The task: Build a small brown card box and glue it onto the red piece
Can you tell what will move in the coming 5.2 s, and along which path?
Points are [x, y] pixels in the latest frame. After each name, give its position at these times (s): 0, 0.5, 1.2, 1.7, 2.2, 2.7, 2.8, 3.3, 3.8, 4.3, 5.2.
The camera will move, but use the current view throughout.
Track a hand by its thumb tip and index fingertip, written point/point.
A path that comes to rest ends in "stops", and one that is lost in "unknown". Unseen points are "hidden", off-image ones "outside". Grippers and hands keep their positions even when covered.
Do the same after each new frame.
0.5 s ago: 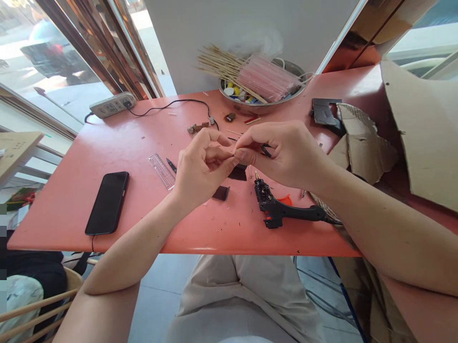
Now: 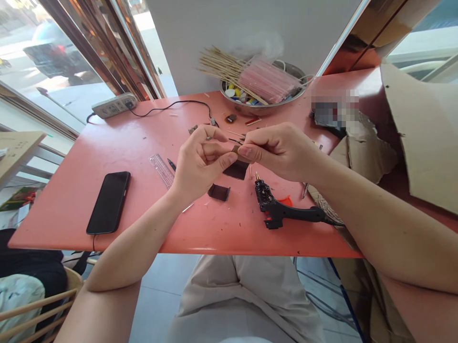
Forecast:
larger folded brown card piece: [237, 164] [232, 164] [233, 149] [234, 152] [236, 158] [235, 150] [235, 150] [242, 131] [244, 136] [234, 152] [237, 141]
smaller folded brown card piece: [219, 192] [219, 192] [219, 192] [219, 192] [219, 192] [219, 192] [219, 192] [219, 192] [225, 167] [213, 160] [222, 142]
left hand: [245, 157]/[219, 144] [243, 153]/[219, 142] [242, 137]/[228, 160] [238, 148]/[235, 150] [230, 148]/[230, 150] [227, 144]/[230, 149] [227, 139]/[232, 148] [219, 201]/[221, 191] [258, 177]/[229, 173] [254, 174]/[227, 164] [223, 127]/[239, 142]
right hand: [228, 151]/[269, 159] [225, 145]/[260, 160] [221, 157]/[217, 146] [229, 158]/[217, 154] [230, 164]/[212, 157] [238, 157]/[211, 156] [239, 157]/[213, 158] [235, 144]/[239, 127] [249, 135]/[235, 134] [238, 165]/[228, 148] [229, 151]/[223, 138]

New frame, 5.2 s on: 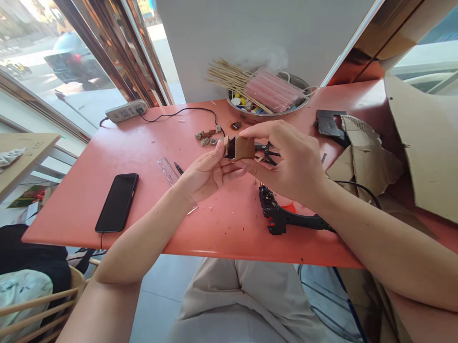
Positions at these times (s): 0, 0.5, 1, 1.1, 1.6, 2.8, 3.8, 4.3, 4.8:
left hand: [230, 134]/[244, 149] [234, 140]/[243, 151] [233, 140]/[245, 149] [233, 141]/[245, 149] [228, 145]/[241, 144] [234, 146]/[244, 143] [238, 145]/[239, 150] [236, 146]/[243, 149] [248, 148]/[236, 160]
right hand: [235, 157]/[229, 145] [235, 158]/[228, 145] [234, 159]/[225, 146] [235, 159]/[226, 145] [239, 158]/[225, 143] [237, 158]/[222, 149] [237, 159]/[227, 148] [236, 158]/[228, 147] [228, 165]/[233, 151]

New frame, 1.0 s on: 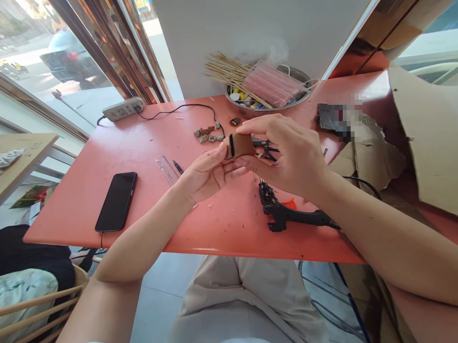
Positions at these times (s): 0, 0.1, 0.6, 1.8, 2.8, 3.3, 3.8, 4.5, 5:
left hand: [231, 137]/[244, 145] [231, 137]/[244, 145] [227, 141]/[239, 141] [232, 142]/[242, 139] [236, 141]/[237, 146] [234, 142]/[241, 145] [246, 144]/[235, 157] [244, 148]/[243, 151] [245, 156]/[235, 142]
right hand: [232, 156]/[223, 142] [233, 156]/[223, 142] [237, 154]/[223, 140] [235, 155]/[220, 146] [236, 155]/[225, 144] [234, 155]/[225, 144] [226, 162]/[231, 148] [226, 159]/[230, 151] [229, 162]/[225, 142]

